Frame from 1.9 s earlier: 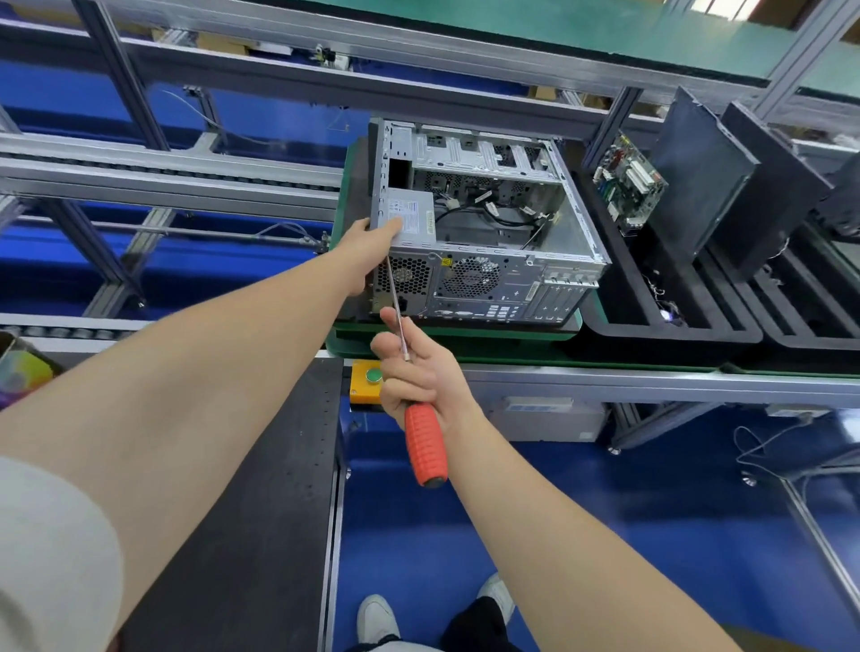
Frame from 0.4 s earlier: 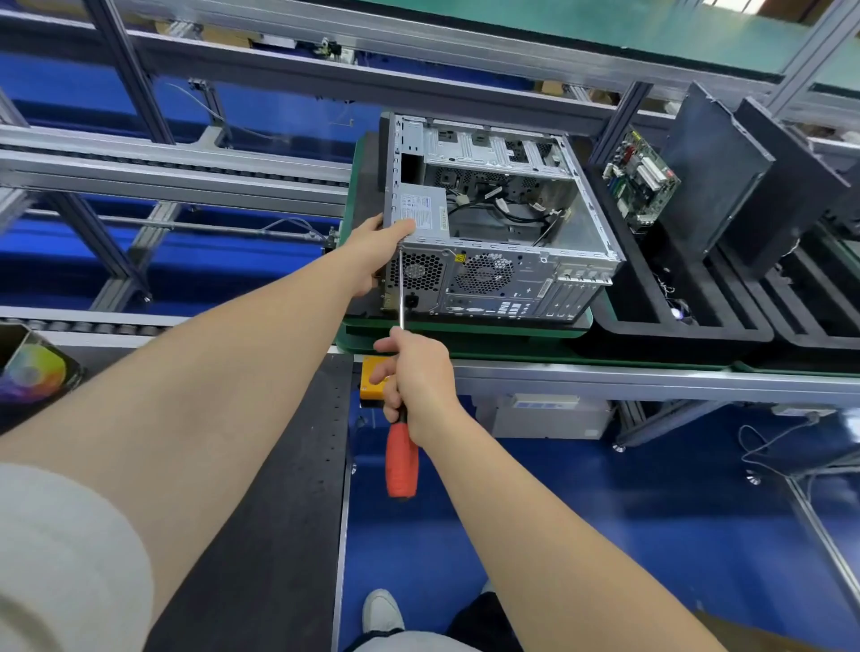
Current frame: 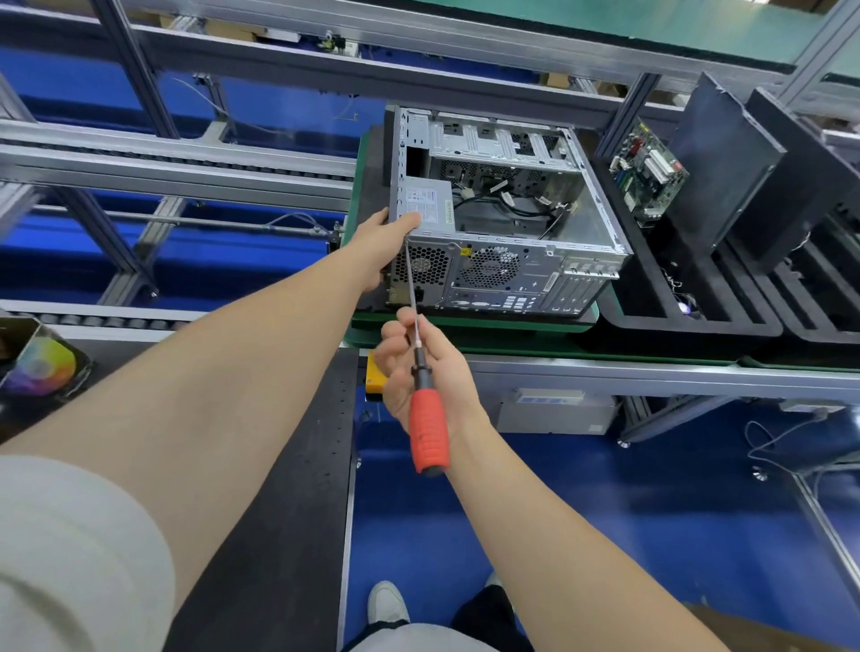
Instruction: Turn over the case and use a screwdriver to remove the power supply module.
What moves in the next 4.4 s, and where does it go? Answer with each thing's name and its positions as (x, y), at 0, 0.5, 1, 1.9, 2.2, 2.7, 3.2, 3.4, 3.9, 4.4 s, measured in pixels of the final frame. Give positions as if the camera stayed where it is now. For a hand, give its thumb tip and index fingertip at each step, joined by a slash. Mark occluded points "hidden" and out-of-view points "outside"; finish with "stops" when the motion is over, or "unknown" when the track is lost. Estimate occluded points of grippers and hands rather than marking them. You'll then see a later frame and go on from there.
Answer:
red-handled screwdriver: (422, 376) (424, 383) (422, 385) (419, 387) (413, 381) (424, 387) (430, 373) (395, 385) (411, 389) (398, 391)
right hand: (409, 319)/(395, 328) (413, 333)/(417, 343) (411, 331)/(401, 343) (410, 346)/(406, 352) (398, 337)/(390, 344) (425, 360)/(406, 369) (408, 338)/(397, 339) (399, 347)/(392, 360) (405, 364)/(395, 381) (391, 368)/(383, 382)

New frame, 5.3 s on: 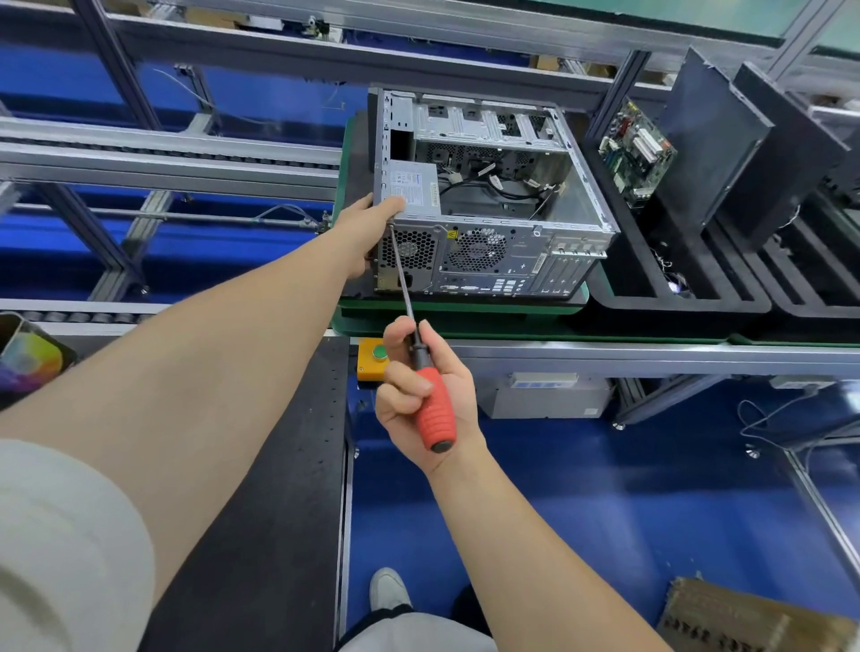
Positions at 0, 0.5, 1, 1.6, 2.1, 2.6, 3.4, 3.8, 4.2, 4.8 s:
red-handled screwdriver: (421, 356) (406, 369) (422, 360) (386, 373) (420, 356) (410, 367) (415, 364) (415, 358) (405, 367) (415, 364)
left hand: (405, 205)/(387, 202) (404, 205)/(383, 203) (400, 195)/(381, 211) (398, 233)/(407, 238) (398, 234)/(416, 233) (397, 244)/(408, 234) stops
right hand: (399, 332)/(390, 336) (394, 351)/(403, 371) (404, 328)/(383, 317) (376, 354)/(373, 354) (398, 312)/(387, 308) (403, 326)/(407, 333) (405, 321)/(401, 329) (397, 297)/(384, 311) (393, 314)/(377, 318) (400, 295)/(384, 305)

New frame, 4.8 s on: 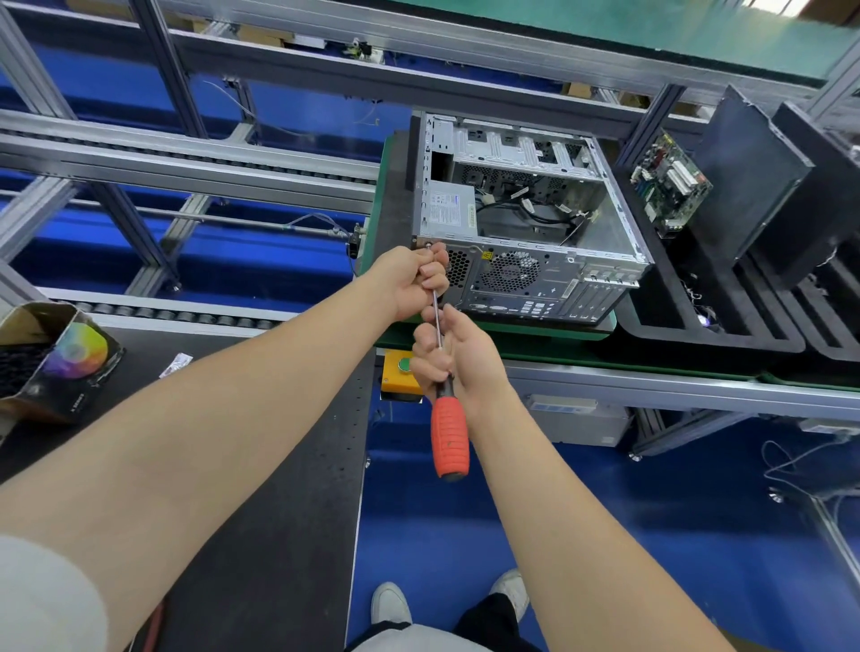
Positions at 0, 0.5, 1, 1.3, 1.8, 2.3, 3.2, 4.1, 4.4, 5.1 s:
red-handled screwdriver: (445, 380) (424, 383) (423, 392) (435, 400) (568, 381) (676, 348) (685, 308) (451, 417) (443, 423) (426, 412)
left hand: (431, 259)/(442, 252) (434, 249)/(447, 252) (434, 261)/(443, 263) (442, 268)/(453, 272) (587, 332)/(589, 342) (665, 305)/(672, 311) (707, 243)/(720, 258) (419, 312)/(429, 310) (418, 335)/(418, 317) (411, 324)/(413, 307)
right hand: (436, 312)/(421, 322) (418, 322)/(405, 326) (418, 331)/(404, 337) (433, 340)/(417, 354) (589, 343)/(567, 344) (690, 314)/(672, 319) (701, 272)/(675, 276) (438, 344)/(421, 353) (433, 361)/(418, 366) (421, 354)/(408, 355)

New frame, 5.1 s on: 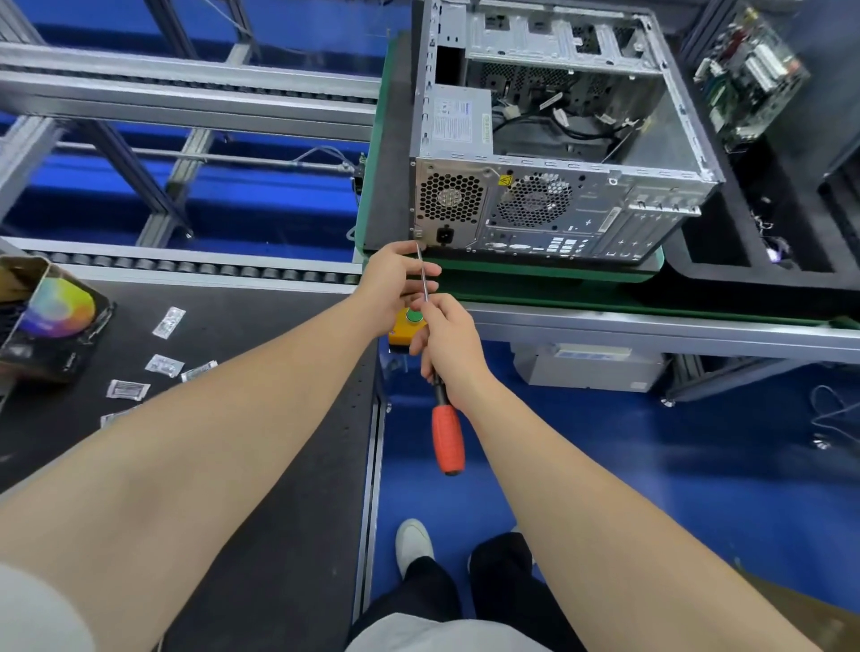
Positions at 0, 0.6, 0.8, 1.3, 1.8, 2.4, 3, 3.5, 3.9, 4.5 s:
red-handled screwdriver: (435, 368) (418, 367) (425, 367) (433, 366) (419, 368) (421, 365) (421, 367) (411, 366) (427, 370) (427, 366)
left hand: (418, 269)/(419, 248) (422, 249)/(430, 254) (418, 253)/(431, 252) (417, 251)/(435, 251) (417, 251)/(433, 248) (420, 256)/(436, 249) (415, 255)/(436, 250) (418, 256)/(432, 248) (420, 258)/(432, 244) (422, 250)/(437, 248)
right hand: (428, 304)/(413, 305) (419, 299)/(408, 303) (424, 301)/(406, 310) (425, 309)/(420, 319) (416, 306)/(405, 312) (419, 311)/(404, 325) (417, 317)/(402, 320) (407, 310)/(395, 320) (422, 305)/(405, 312) (421, 310)/(410, 322)

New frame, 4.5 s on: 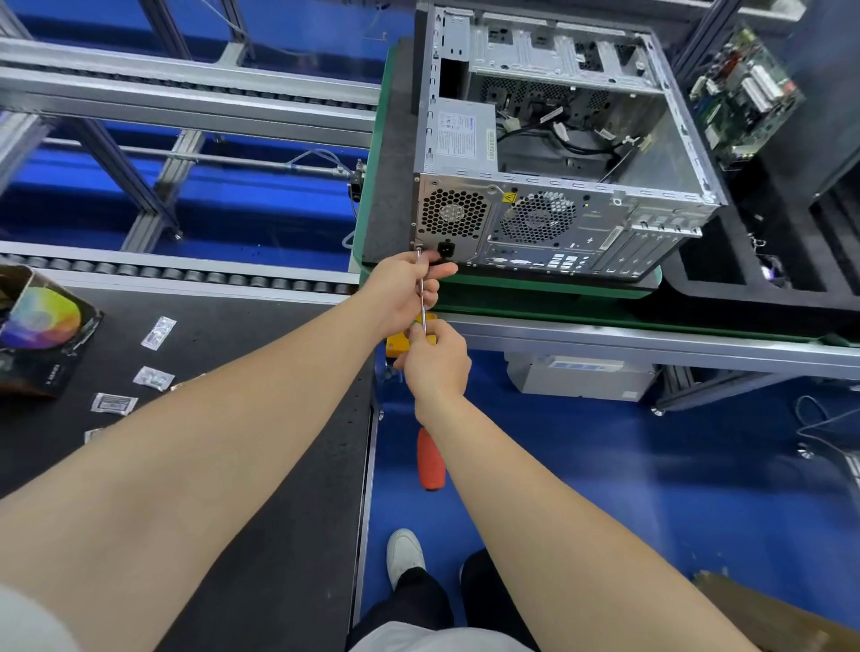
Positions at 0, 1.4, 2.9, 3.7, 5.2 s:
red-handled screwdriver: (426, 382) (427, 386) (419, 388) (420, 388) (753, 296)
left hand: (423, 263)/(437, 262) (423, 262)/(432, 258) (418, 264)/(432, 261) (414, 258)/(427, 263) (715, 256)/(716, 254)
right hand: (421, 325)/(409, 338) (425, 316)/(403, 332) (418, 329)/(401, 333) (415, 337)/(402, 343) (763, 262)/(748, 267)

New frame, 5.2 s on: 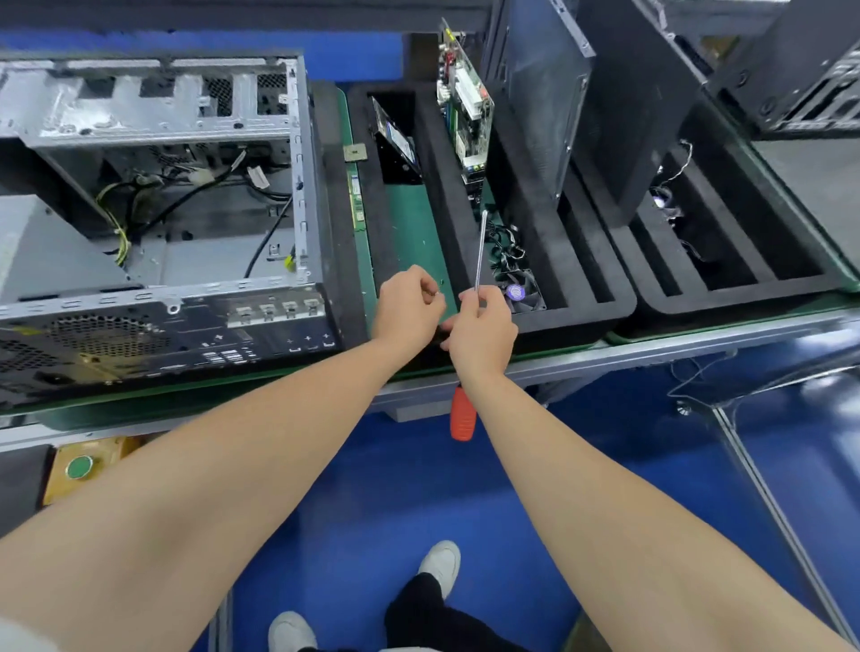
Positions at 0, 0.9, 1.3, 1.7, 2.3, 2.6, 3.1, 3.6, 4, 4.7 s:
red-handled screwdriver: (473, 336) (314, 442) (127, 565) (122, 565) (136, 548) (135, 549) (124, 548) (79, 571) (122, 546) (111, 558)
left hand: (433, 294)/(434, 292) (354, 352)/(377, 368) (135, 412)/(161, 409) (90, 421)/(103, 403) (96, 410)/(124, 398) (97, 416)/(120, 402) (87, 416)/(129, 411) (85, 419)/(101, 419) (91, 417)/(128, 412) (100, 411)/(119, 407)
right hand: (474, 296)/(462, 304) (342, 381)/(328, 379) (123, 478)/(102, 500) (94, 494)/(70, 518) (103, 479)/(82, 493) (110, 479)/(85, 495) (106, 473)/(86, 488) (82, 487)/(43, 517) (110, 482)/(94, 513) (86, 478)/(51, 504)

